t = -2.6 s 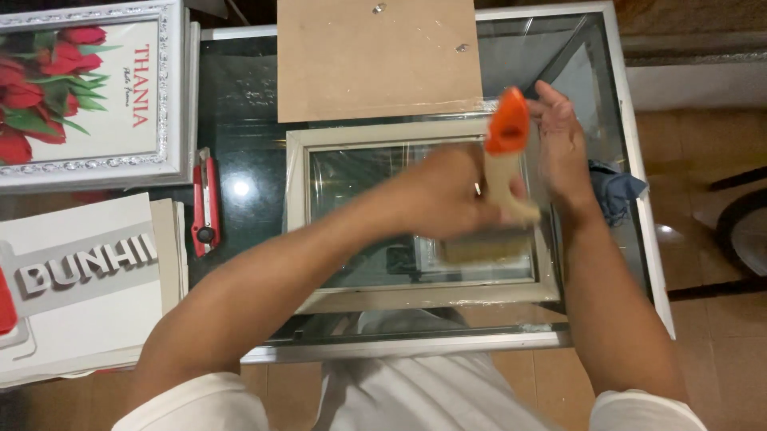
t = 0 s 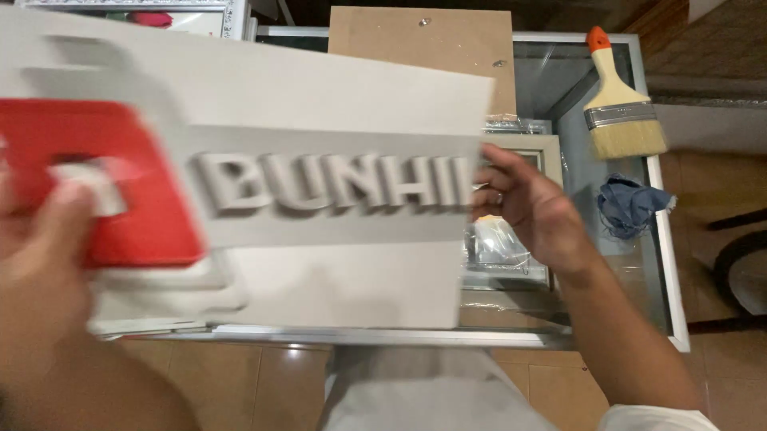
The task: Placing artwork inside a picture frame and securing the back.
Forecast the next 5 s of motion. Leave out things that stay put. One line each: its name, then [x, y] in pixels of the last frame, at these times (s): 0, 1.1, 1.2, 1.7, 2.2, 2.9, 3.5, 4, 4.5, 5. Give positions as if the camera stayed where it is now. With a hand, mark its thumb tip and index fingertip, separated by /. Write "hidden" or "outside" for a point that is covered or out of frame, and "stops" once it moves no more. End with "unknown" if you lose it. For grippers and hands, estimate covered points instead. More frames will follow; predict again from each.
Dunhill logo print: [234, 180] [484, 210] [457, 190] [441, 208] stops
clear plastic film: [428, 101] [428, 101] [428, 101] [428, 101] [428, 101] [435, 104] [440, 79] [446, 172] [434, 204] [434, 204]
left hand: [69, 183]/[70, 152] [342, 222]/[320, 185] [346, 218]/[317, 168] [375, 227]/[346, 185] [426, 224]/[402, 169] [358, 136]/[323, 99] [378, 71]/[340, 32] [358, 193]/[363, 183] [401, 309]/[406, 244] [412, 311]/[416, 250]
right hand: [559, 204]/[485, 150] [605, 232]/[619, 226] [568, 209]/[579, 185] [514, 217]/[526, 189] [447, 227]/[469, 169] [516, 130]/[545, 103] [534, 52]/[556, 22] [590, 189]/[584, 186] [502, 316]/[497, 245] [504, 311]/[500, 258]

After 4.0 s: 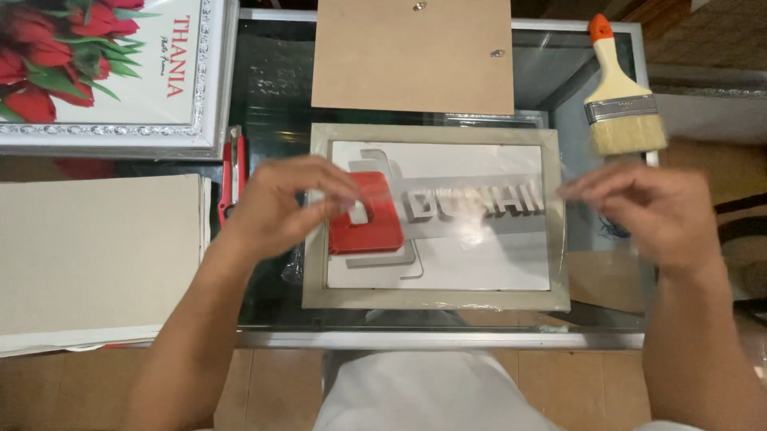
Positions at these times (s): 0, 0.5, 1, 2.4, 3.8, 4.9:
brown backing board: [413, 50] [413, 50] [413, 50] hidden [434, 211] [431, 205]
clear plastic film: [443, 182] [428, 211] [428, 211] [428, 211] hidden hidden
left hand: [349, 206]/[355, 196] [394, 321]/[399, 254] [405, 322]/[411, 260] [442, 313]/[447, 265] [394, 298]/[394, 267] [360, 136]/[360, 125]
right hand: [593, 200]/[586, 197] [498, 326]/[494, 254] [500, 320]/[496, 267] unknown

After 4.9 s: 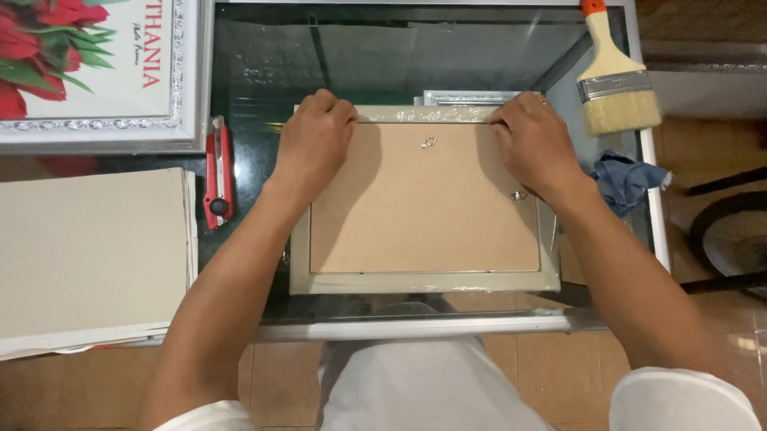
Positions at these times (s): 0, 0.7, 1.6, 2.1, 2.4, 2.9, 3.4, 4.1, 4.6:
brown backing board: [425, 198] [425, 198] [425, 198] [425, 198] [425, 198] [425, 198] [425, 198] [425, 198] [422, 168]
beige picture frame: [425, 198] [425, 198] [425, 198] [425, 198] [425, 198] [425, 198] [425, 198] [425, 198] [420, 171]
left hand: [351, 128]/[350, 117] [335, 129]/[330, 127] [308, 198]/[304, 202] [346, 270]/[344, 269] [356, 271]/[352, 272] [303, 210]/[294, 216] [313, 148]/[315, 147] [352, 121]/[349, 117] [313, 182]/[280, 173]
right hand: [492, 130]/[495, 121] [514, 131]/[518, 130] [537, 188]/[540, 189] [492, 278]/[487, 277] [493, 272]/[492, 280] [542, 203]/[549, 211] [526, 146]/[528, 146] [498, 122]/[502, 119] [530, 179]/[557, 155]

